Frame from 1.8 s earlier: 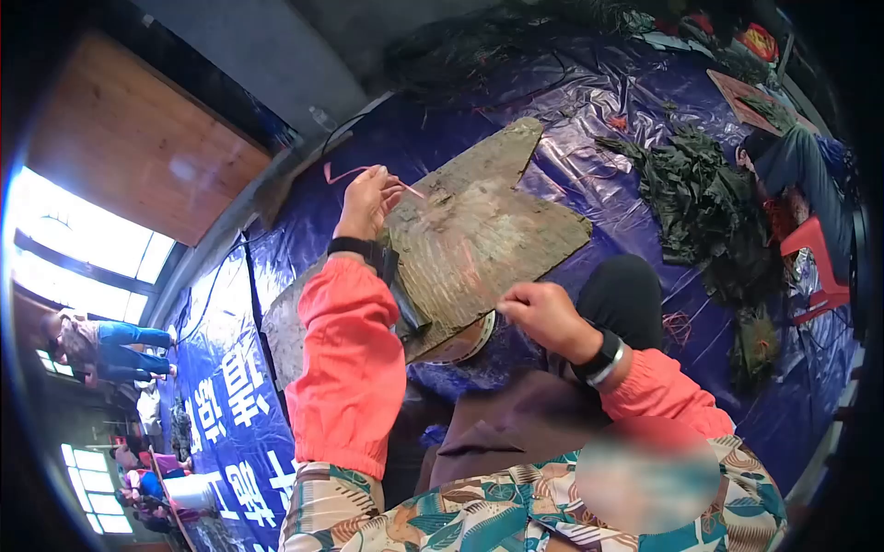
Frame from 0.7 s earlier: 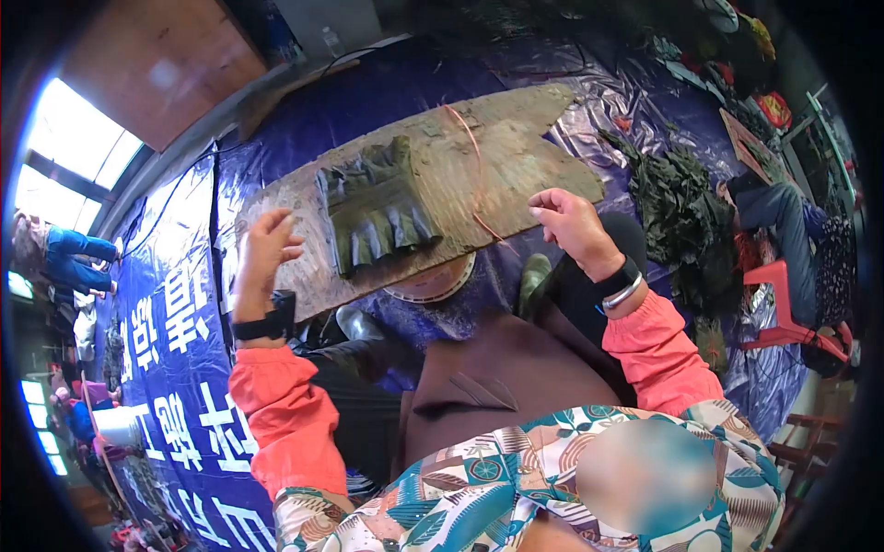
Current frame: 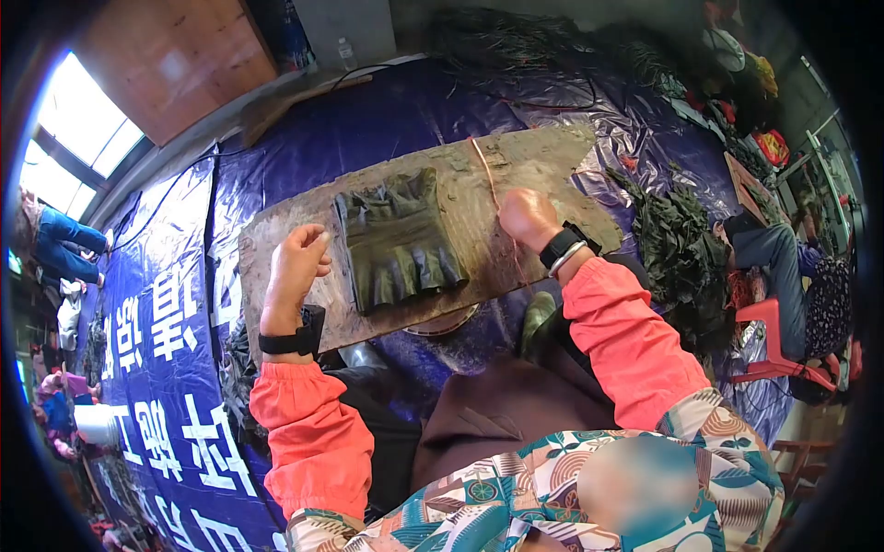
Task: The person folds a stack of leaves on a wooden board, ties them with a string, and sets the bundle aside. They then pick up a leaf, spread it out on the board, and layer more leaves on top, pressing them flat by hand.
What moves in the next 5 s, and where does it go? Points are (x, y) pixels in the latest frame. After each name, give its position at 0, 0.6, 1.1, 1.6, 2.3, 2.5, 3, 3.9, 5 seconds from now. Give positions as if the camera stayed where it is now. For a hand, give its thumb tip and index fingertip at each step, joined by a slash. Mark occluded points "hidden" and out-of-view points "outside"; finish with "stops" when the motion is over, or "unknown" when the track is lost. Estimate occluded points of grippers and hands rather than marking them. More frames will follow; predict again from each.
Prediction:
stack of dark green leaves: (398, 239) (398, 239) (400, 239) (399, 238) (420, 233) (476, 208) (500, 202) (502, 200) (520, 189)
pink string: (497, 204) (500, 215) (486, 179) (486, 179) (486, 179) (486, 179) (486, 179) (507, 147) (520, 174)
left hand: (327, 237)/(324, 230) (333, 235)/(333, 230) (354, 234)/(343, 254) (358, 243)/(340, 247) (374, 234)/(370, 231) (422, 204)/(420, 195) (465, 189)/(456, 190) (465, 189)/(451, 189) (468, 134)/(462, 135)
right hand: (509, 210)/(514, 211) (516, 257)/(523, 257) (437, 216)/(453, 225) (428, 217)/(448, 224) (467, 204)/(473, 198) (520, 168)/(520, 164) (533, 184)/(541, 179) (525, 304)/(522, 300) (524, 173)/(525, 176)

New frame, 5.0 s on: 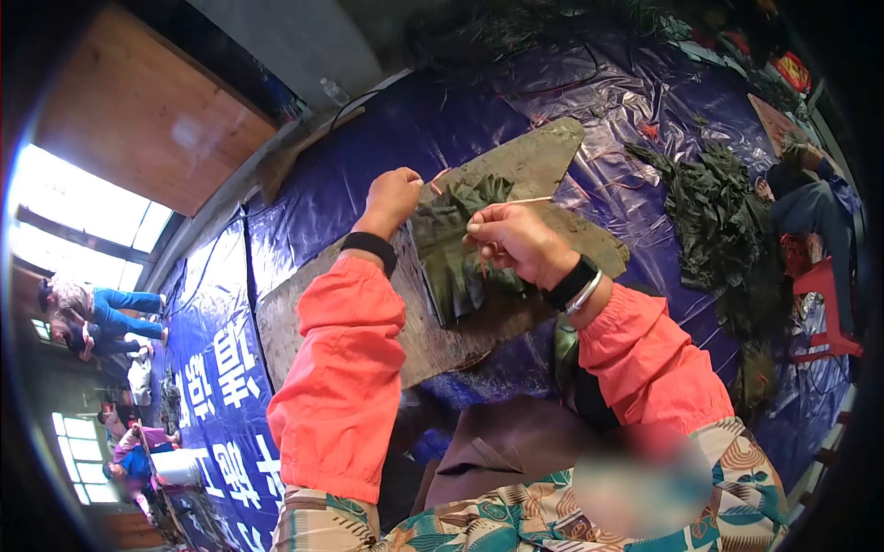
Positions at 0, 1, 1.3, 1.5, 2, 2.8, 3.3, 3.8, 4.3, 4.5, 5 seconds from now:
pink string: (477, 221) (452, 204) (444, 203) (449, 202) (465, 187) (462, 201) (436, 200) (442, 211) (458, 205) (463, 206) (465, 202)
left hand: (421, 182)/(421, 182) (434, 155)/(435, 155) (424, 151)/(428, 151) (423, 150)/(425, 150) (457, 172)/(457, 167) (458, 206)/(464, 196) (419, 172)/(414, 169) (414, 164)/(412, 163) (455, 178)/(453, 174) (461, 188)/(460, 187) (458, 203)/(457, 199)
right hand: (471, 227)/(472, 229) (477, 221)/(477, 220) (475, 220)/(474, 221) (476, 214)/(474, 216) (478, 196)/(473, 194) (464, 204)/(457, 203) (469, 212)/(463, 212) (464, 232)/(464, 234) (467, 224)/(467, 226) (470, 221)/(471, 223) (479, 217)/(482, 215)

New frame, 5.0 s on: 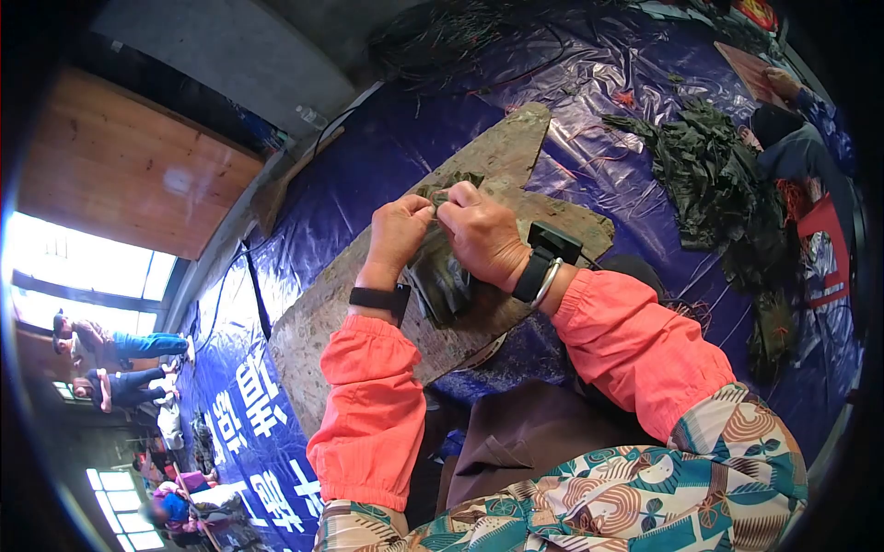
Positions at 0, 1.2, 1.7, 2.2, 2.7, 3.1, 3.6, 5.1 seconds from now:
pink string: (435, 207) (451, 239) (437, 236) (435, 233) (448, 230) (456, 233) (456, 225) (436, 222)
left hand: (432, 209)/(431, 205) (437, 233)/(443, 223) (421, 242)/(429, 247) (416, 215)/(419, 223) (428, 223)/(429, 223) (437, 217)/(443, 217) (450, 220)/(453, 221) (438, 221)/(449, 227)
right hand: (450, 219)/(452, 217) (462, 235)/(464, 236) (444, 239)/(446, 244) (471, 222)/(463, 219) (488, 227)/(489, 225) (488, 227)/(491, 223) (479, 213)/(474, 212) (450, 229)/(451, 220)

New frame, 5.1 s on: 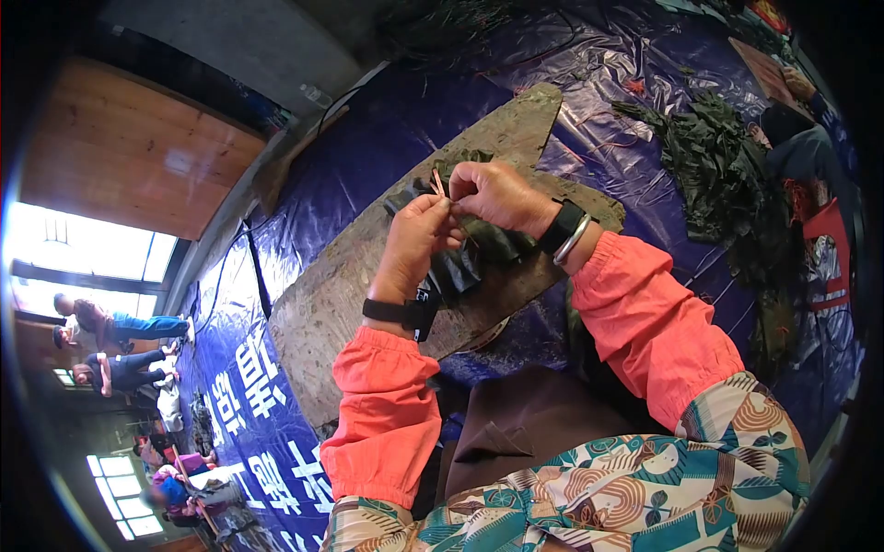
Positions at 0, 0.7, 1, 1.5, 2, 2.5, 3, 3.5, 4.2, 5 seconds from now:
pink string: (445, 197) (435, 197) (443, 202) (445, 210) (449, 205) (447, 211) (449, 220) (450, 223) (456, 222) (460, 219)
left hand: (446, 196)/(458, 203) (436, 197)/(440, 191) (453, 216)/(441, 191) (444, 217)/(441, 205) (449, 219)/(448, 210) (448, 223)/(443, 221) (446, 234)/(445, 234) (445, 241)/(444, 239) (453, 235)/(455, 237) (444, 196)/(454, 208)
right hand: (458, 205)/(459, 196) (455, 207)/(451, 202) (453, 212)/(455, 207) (452, 214)/(451, 221) (456, 207)/(454, 213) (452, 213)/(449, 216) (452, 212)/(447, 208) (458, 202)/(456, 192) (465, 177)/(471, 175) (470, 229)/(467, 235)

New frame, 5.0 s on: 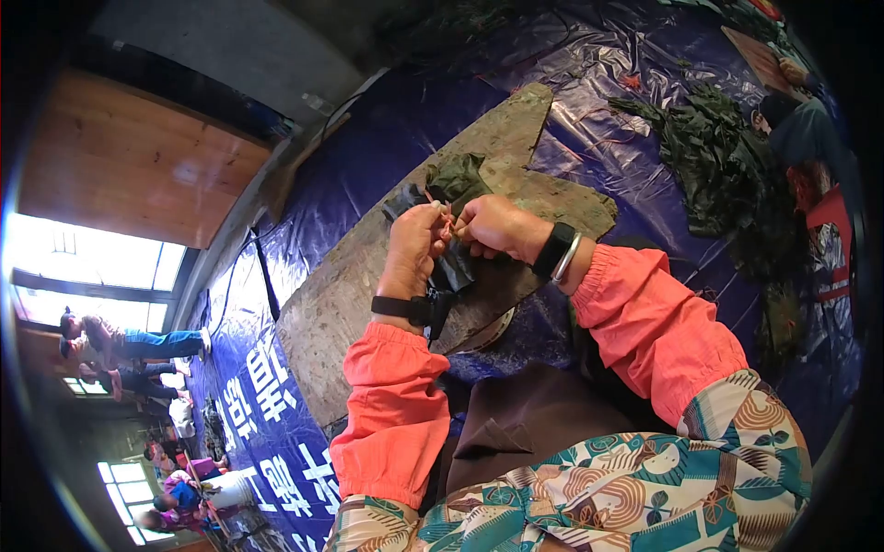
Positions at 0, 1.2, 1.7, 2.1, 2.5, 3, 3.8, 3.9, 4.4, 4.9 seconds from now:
stack of dark green leaves: (454, 241) (454, 241) (454, 241) (454, 241) (454, 241) (454, 241) (454, 241) (454, 241) (435, 236) (446, 250)
left hand: (437, 200)/(447, 210) (447, 206)/(454, 214) (445, 208)/(448, 215) (444, 207)/(445, 214) (426, 209)/(433, 213) (456, 251)/(427, 194) (453, 270)/(417, 205) (452, 271)/(413, 208) (441, 284)/(409, 219) (461, 292)/(463, 274)
right hand: (462, 231)/(460, 236) (465, 226)/(462, 236) (460, 229)/(465, 233) (454, 233)/(460, 234) (469, 223)/(469, 223) (459, 209)/(451, 189) (443, 218)/(449, 194) (442, 215)/(450, 191) (481, 167)/(472, 155) (502, 248)/(493, 242)

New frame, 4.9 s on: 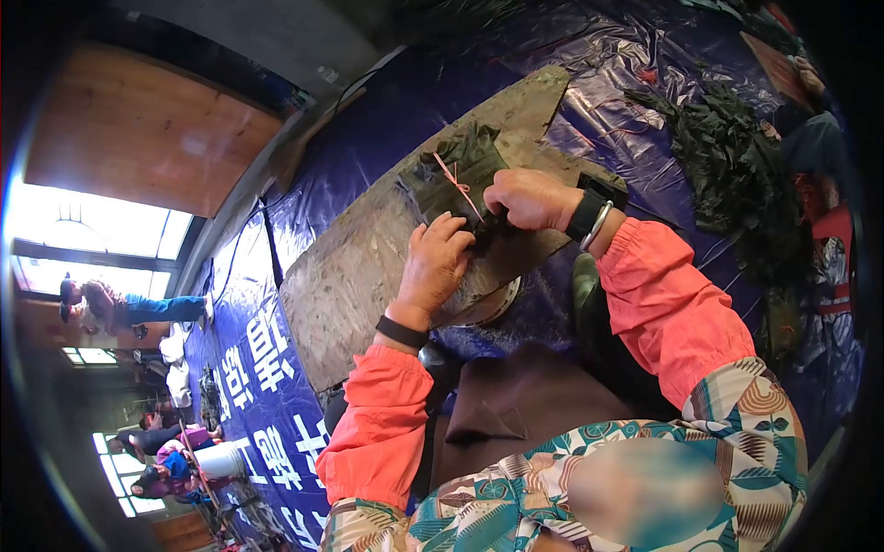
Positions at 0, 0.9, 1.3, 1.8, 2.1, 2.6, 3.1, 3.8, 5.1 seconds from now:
stack of dark green leaves: (463, 190) (484, 186) (491, 189) (511, 183) (504, 171) (485, 163) (469, 169) (472, 172) (474, 180)
left hand: (468, 257)/(472, 239) (478, 235)/(482, 222) (476, 242)/(475, 224) (455, 221)/(460, 202) (438, 170)/(454, 151) (397, 171)/(395, 159) (436, 173)/(442, 157) (455, 209)/(466, 189) (431, 203)/(423, 214)
right hand: (512, 216)/(504, 210) (518, 222)/(504, 220) (516, 207)/(505, 206) (518, 220)/(509, 222) (510, 227)/(501, 225) (511, 227)/(503, 227) (507, 226)/(498, 225) (508, 227)/(496, 229) (495, 135)/(495, 134)

